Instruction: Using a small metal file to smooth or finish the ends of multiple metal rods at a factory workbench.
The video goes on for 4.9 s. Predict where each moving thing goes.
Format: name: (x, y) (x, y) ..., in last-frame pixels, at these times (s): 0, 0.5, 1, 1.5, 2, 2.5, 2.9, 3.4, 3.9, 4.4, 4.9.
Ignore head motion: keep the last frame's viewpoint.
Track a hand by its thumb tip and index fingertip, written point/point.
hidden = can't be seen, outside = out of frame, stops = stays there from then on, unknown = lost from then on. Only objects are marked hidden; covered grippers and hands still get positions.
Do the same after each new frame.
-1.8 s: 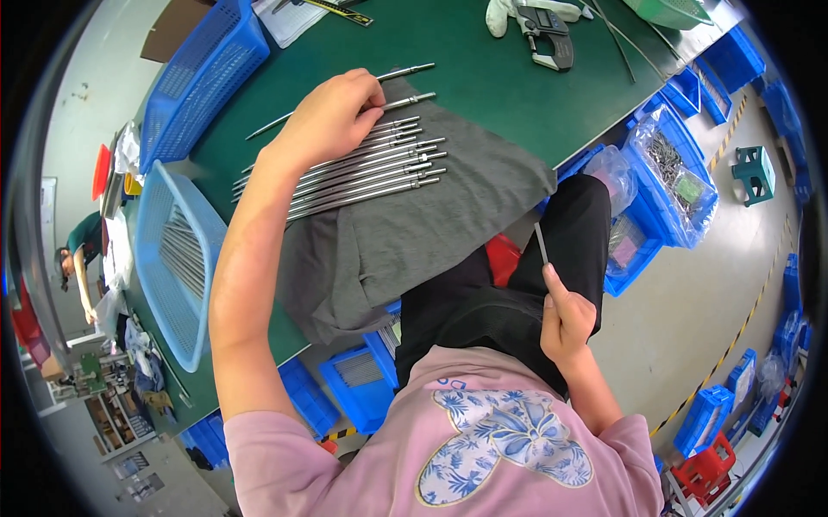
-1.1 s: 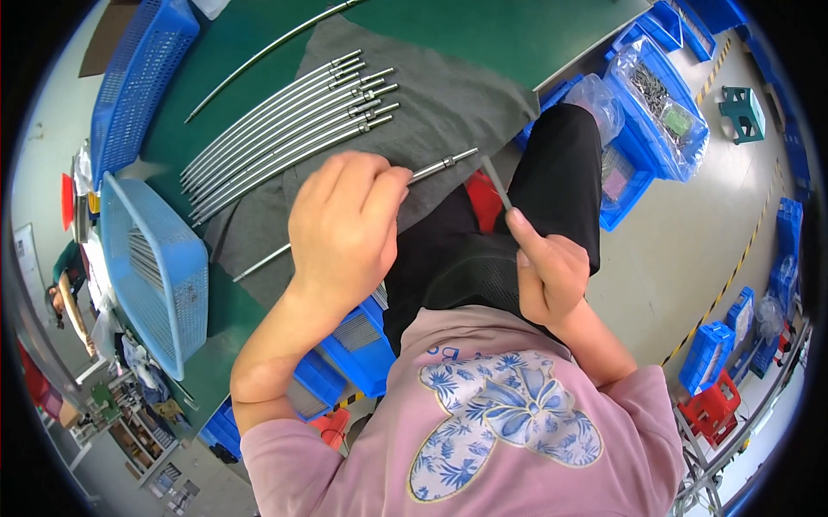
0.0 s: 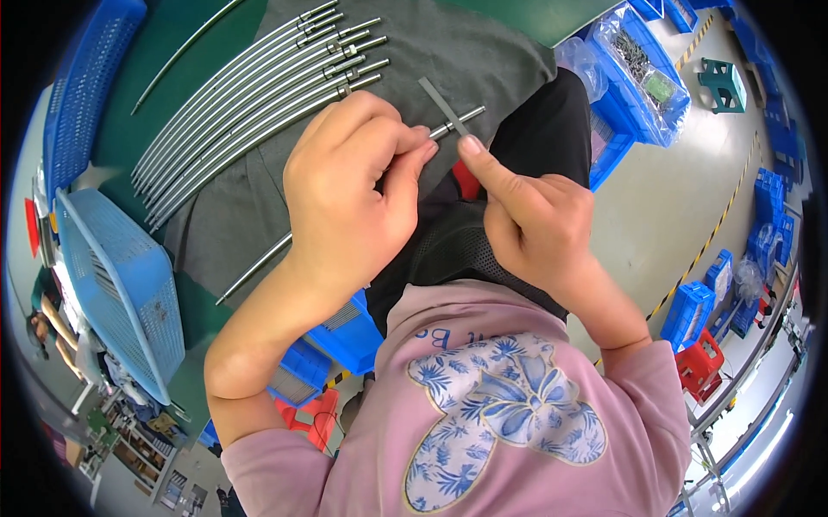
small flat metal file: (448, 112) (442, 105) (462, 139) (476, 161) (472, 162) (462, 155) (422, 96) (433, 101) (450, 138) (490, 196) (501, 186)
left hand: (419, 149)/(412, 146) (419, 149)/(412, 153) (419, 154)/(408, 158) (422, 152)/(412, 159) (419, 154)/(405, 161) (416, 158)/(404, 163) (413, 154)/(401, 161) (414, 151)/(406, 158) (411, 155)/(403, 162) (409, 158)/(409, 149) (416, 160)/(412, 154)
right hand: (504, 196)/(468, 144) (499, 191)/(460, 139) (501, 226)/(476, 170) (522, 232)/(488, 180) (516, 235)/(481, 184) (491, 224)/(466, 175) (487, 176)/(448, 137) (482, 191)/(452, 133) (501, 204)/(466, 165) (517, 252)/(497, 213) (520, 246)/(506, 207)

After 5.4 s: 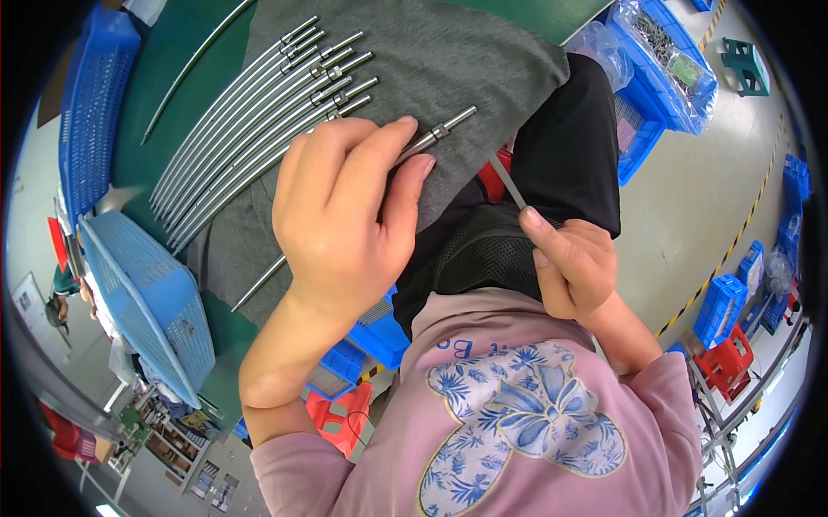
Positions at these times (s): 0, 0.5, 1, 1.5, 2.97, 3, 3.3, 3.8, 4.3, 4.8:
steel rod with hex collar: (347, 202) (361, 213) (362, 224) (362, 220) (361, 215) stops
small flat metal file: (511, 186) (498, 183) (491, 175) (488, 170) (436, 102) (446, 121) (461, 144) (450, 129) (442, 108) (508, 205)
left hand: (408, 157)/(412, 130) (434, 176)/(435, 163) (440, 179)/(438, 174) (439, 173)/(433, 175) (428, 172)/(421, 169) (426, 172)/(418, 169) (429, 170)/(419, 170) (425, 165)/(419, 168) (429, 163)/(418, 167) (421, 168)/(417, 161)
right hand: (540, 249)/(517, 209) (529, 252)/(505, 208) (537, 252)/(499, 203) (512, 232)/(484, 189) (497, 206)/(459, 162) (499, 211)/(460, 164) (519, 220)/(477, 183) (517, 215)/(472, 166) (485, 198)/(456, 150) (537, 256)/(519, 229)

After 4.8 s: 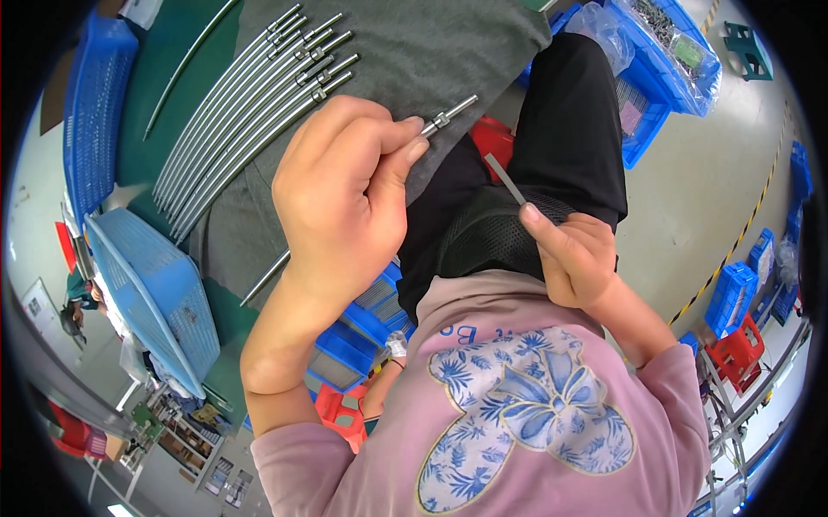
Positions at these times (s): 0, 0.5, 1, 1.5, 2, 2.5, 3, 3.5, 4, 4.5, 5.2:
steel rod with hex collar: (349, 191) (338, 204) (144, 255) (328, 198) (335, 205) (331, 186) (334, 187) (336, 191) stops
small flat metal file: (508, 184) (524, 153) (510, 102) (436, 47) (475, 41) (474, 128) (475, 131) (445, 96) (433, 83) (418, 76) (469, 134)
left hand: (413, 146)/(407, 137) (413, 157)/(402, 146) (90, 456)/(72, 421) (224, 269)/(239, 266) (408, 165)/(410, 151) (408, 136)/(401, 116) (407, 128)/(407, 110) (416, 139)/(403, 134) (408, 136)/(407, 119) (393, 141)/(405, 112) (407, 139)/(410, 118)
right hand: (541, 236)/(519, 207) (545, 215)/(526, 182) (530, 178)/(521, 137) (466, 119)/(442, 75) (493, 123)/(478, 74) (511, 196)/(484, 153) (515, 199)/(483, 156) (518, 188)/(466, 135) (506, 177)/(449, 122) (492, 171)/(437, 109) (504, 201)/(465, 156)

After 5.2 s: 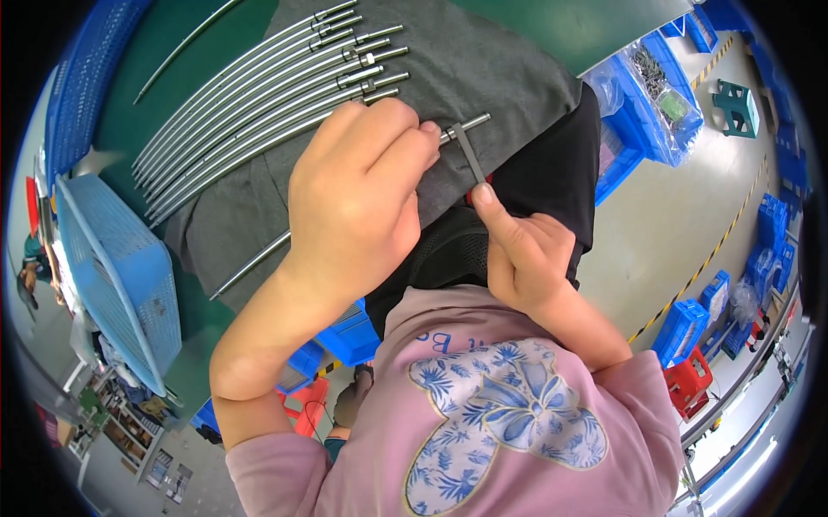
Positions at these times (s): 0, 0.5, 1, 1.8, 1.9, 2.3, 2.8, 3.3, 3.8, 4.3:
small flat metal file: (472, 159) (537, 136) (483, 154) (478, 172) (452, 125) (452, 134) (476, 190) (470, 165) (452, 128) (449, 119)
right hand: (491, 225)/(469, 181) (543, 207)/(544, 167) (513, 239)/(495, 186) (509, 258)/(481, 198) (502, 230)/(468, 161) (504, 226)/(467, 171) (504, 256)/(483, 212) (499, 246)/(481, 197) (489, 225)/(460, 164) (488, 219)/(458, 156)

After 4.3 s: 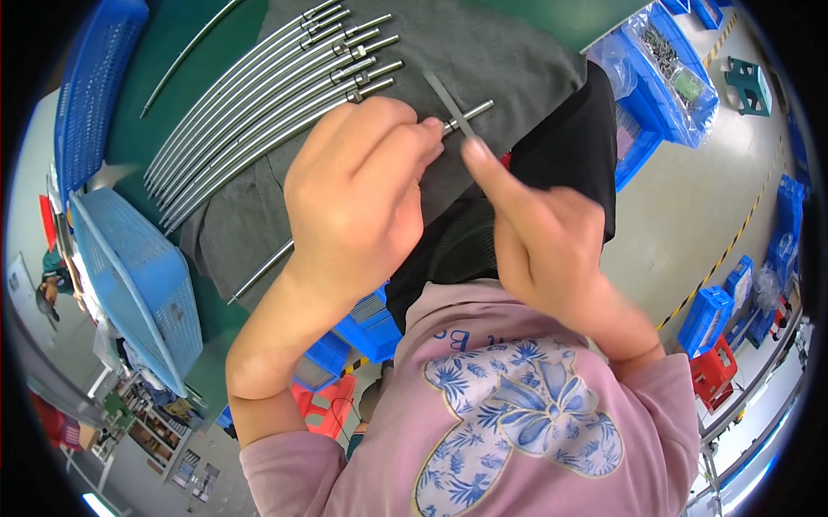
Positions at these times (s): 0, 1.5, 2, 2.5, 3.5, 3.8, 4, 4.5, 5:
small flat metal file: (454, 111) (484, 147) (492, 158) (505, 93) (503, 141) (497, 142) (473, 103) (467, 105) (471, 115)
left hand: (422, 151)/(435, 136) (425, 140)/(423, 130) (425, 143)/(427, 130) (441, 150)/(429, 123) (446, 149)/(454, 130) (447, 152)/(456, 134) (447, 150)/(456, 134) (437, 146)/(449, 129) (434, 137)/(445, 131)
right hand: (502, 211)/(465, 148) (516, 227)/(490, 179) (547, 239)/(507, 190) (537, 186)/(508, 125) (529, 221)/(509, 172) (522, 219)/(502, 171) (513, 199)/(480, 139) (511, 201)/(480, 137) (491, 181)/(467, 142)

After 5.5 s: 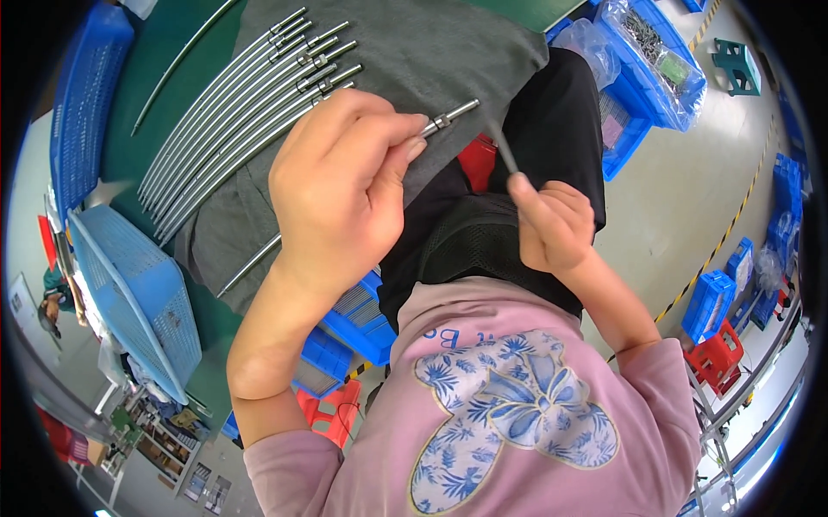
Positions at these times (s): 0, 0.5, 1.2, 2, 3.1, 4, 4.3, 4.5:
small flat metal file: (505, 150) (467, 138) (475, 149) (476, 163) (454, 130) (479, 193) (505, 191) (500, 186)
left hand: (408, 148)/(415, 128) (415, 142)/(415, 128) (419, 144)/(424, 130) (415, 156)/(419, 141) (416, 154)/(417, 143) (412, 154)/(410, 147) (411, 152)/(411, 139) (412, 151)/(413, 138)
right hand: (518, 205)/(502, 171) (502, 213)/(473, 169) (506, 216)/(475, 168) (519, 246)/(481, 188) (500, 226)/(469, 152) (514, 249)/(486, 213) (529, 243)/(514, 212) (527, 243)/(507, 212)

